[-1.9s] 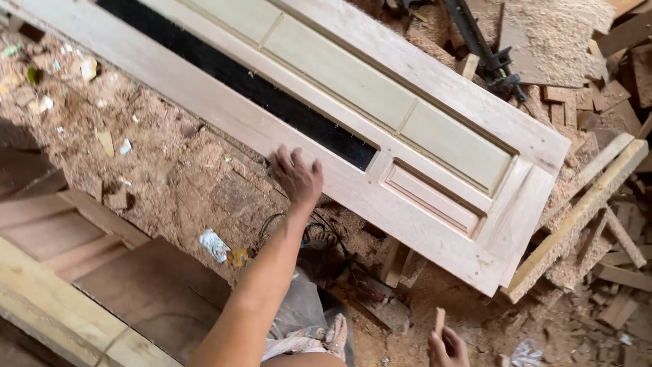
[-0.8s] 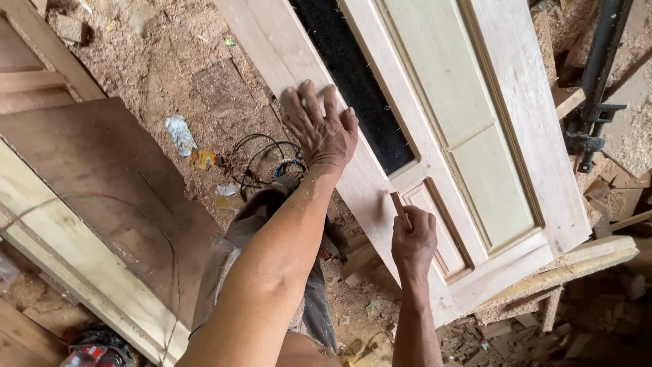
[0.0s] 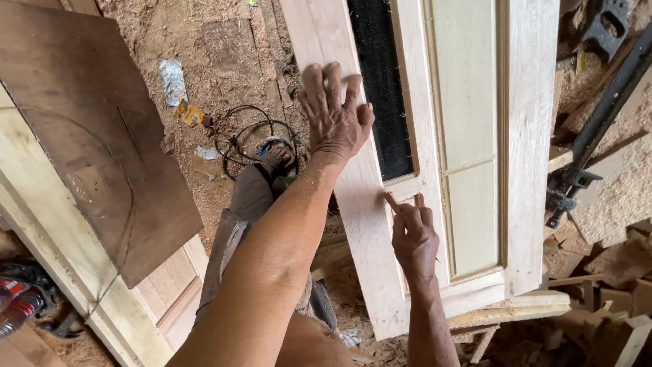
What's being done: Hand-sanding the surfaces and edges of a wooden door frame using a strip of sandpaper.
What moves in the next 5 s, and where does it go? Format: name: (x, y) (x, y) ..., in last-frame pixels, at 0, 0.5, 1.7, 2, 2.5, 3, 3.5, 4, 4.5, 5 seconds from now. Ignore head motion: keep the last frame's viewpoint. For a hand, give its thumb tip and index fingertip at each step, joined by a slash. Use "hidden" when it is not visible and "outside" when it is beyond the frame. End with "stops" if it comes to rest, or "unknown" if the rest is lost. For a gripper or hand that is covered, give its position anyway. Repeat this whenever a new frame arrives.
thin pointed wooden stick: (405, 220) (415, 219) (410, 213) (415, 214) (414, 218) (411, 224) (407, 223) (413, 245) (418, 231) (426, 212)
left hand: (369, 109)/(358, 75) (369, 109)/(358, 77) (367, 108)/(357, 76) (366, 109)/(358, 77) (366, 111)/(356, 76) (365, 107)/(356, 76) (365, 108)/(352, 79) (363, 109)/(358, 80) (370, 108)/(368, 80) (372, 109)/(370, 80)
right hand: (402, 216)/(400, 211) (403, 212)/(389, 195) (404, 206)/(383, 191) (408, 209)/(394, 203) (401, 212)/(392, 209) (400, 218)/(392, 215) (395, 212)/(381, 194) (423, 235)/(420, 225) (430, 221)/(425, 210) (424, 207)/(428, 196)

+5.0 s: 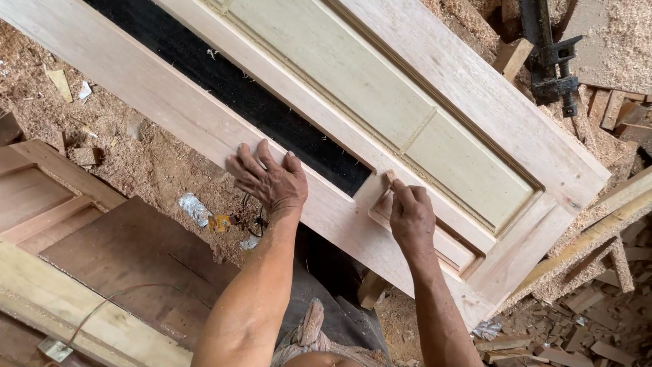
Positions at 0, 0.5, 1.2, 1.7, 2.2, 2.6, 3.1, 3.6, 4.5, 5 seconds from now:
thin pointed wooden stick: (401, 199) (399, 194) (402, 198) (429, 285) outside (464, 353) (472, 329) (486, 337) (484, 330) (484, 336)
left hand: (289, 154)/(264, 141) (290, 153)/(263, 141) (290, 156)/(266, 143) (304, 163)/(287, 157) (301, 166)/(280, 161) (373, 208)/(364, 191) (383, 205)/(367, 188) (389, 209)/(372, 190) stops
right hand: (397, 196)/(393, 185) (392, 192)/(389, 185) (400, 198)/(393, 189) (431, 282)/(427, 269) (447, 365)/(448, 355) (462, 347)/(471, 343) (469, 326)/(474, 324) (484, 332)/(486, 324) (485, 329)/(483, 320) (483, 333)/(482, 326)

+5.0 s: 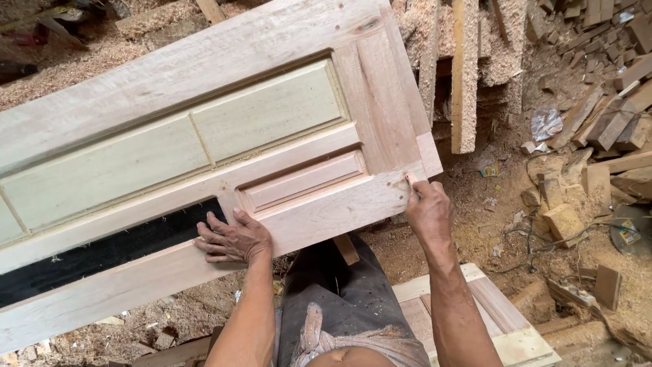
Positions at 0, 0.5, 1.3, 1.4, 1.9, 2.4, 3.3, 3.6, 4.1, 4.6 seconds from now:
thin pointed wooden stick: (419, 198) (415, 199) (400, 212) (402, 204) (399, 205) (422, 231) (409, 218) (411, 215) (411, 212) (414, 192)
right hand: (413, 198)/(411, 192) (411, 199)/(407, 194) (398, 210)/(393, 205) (399, 203)/(394, 197) (396, 201)/(390, 198) (420, 231)/(422, 219) (406, 224)/(402, 216) (410, 217)/(408, 209) (409, 215)/(405, 208) (411, 196)/(411, 186)

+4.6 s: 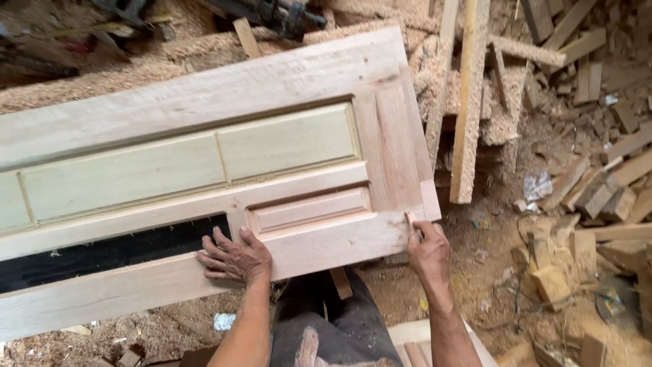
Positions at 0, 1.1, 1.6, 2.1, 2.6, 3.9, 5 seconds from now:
thin pointed wooden stick: (416, 232) (424, 143) (405, 96) (399, 95) (399, 94) (399, 94) (390, 96)
left hand: (242, 228)/(217, 230) (248, 144)/(219, 145) (249, 137)/(218, 138) stops
right hand: (413, 236)/(414, 227) (421, 145)/(429, 130) (404, 102)/(403, 86) (400, 98)/(405, 84) (396, 95)/(393, 91) (394, 96)/(391, 93) (381, 96)/(380, 97)

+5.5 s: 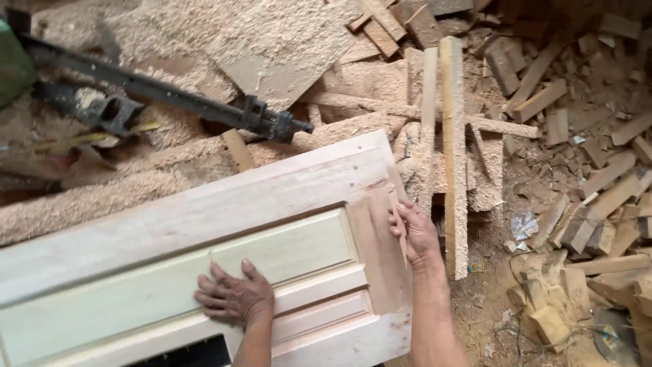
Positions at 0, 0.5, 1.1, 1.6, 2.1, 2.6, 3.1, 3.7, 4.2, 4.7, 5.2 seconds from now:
thin pointed wooden stick: (399, 223) (392, 201) (394, 199) (392, 197) (381, 211) (386, 208) (389, 195) (389, 203) (380, 214) (380, 215) (383, 205)
right hand: (398, 208)/(398, 200) (388, 198)/(386, 188) (393, 194)/(392, 187) (392, 190)/(390, 184) (378, 208)/(375, 204) (383, 204)/(380, 202) (385, 190)/(384, 185) (386, 197)/(386, 190) (379, 210)/(377, 206) (376, 212)/(374, 208) (378, 202)/(377, 198)

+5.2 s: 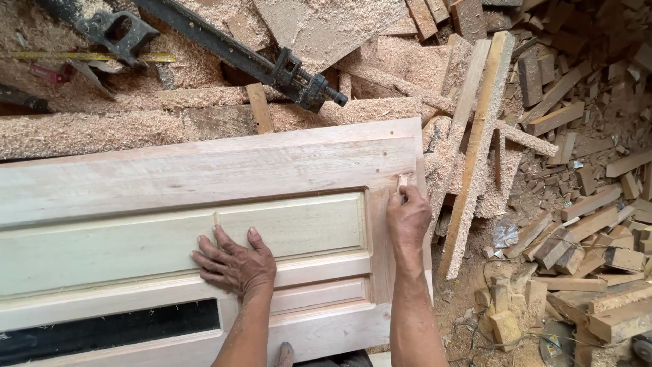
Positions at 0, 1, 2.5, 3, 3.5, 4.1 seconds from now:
thin pointed wooden stick: (402, 200) (399, 208) (397, 209) (401, 225) (424, 265) (453, 320)
right hand: (399, 196)/(397, 191) (393, 208)/(394, 201) (398, 204)/(398, 194) (402, 205)/(400, 198) (435, 250)/(434, 242) (464, 311)/(465, 303)

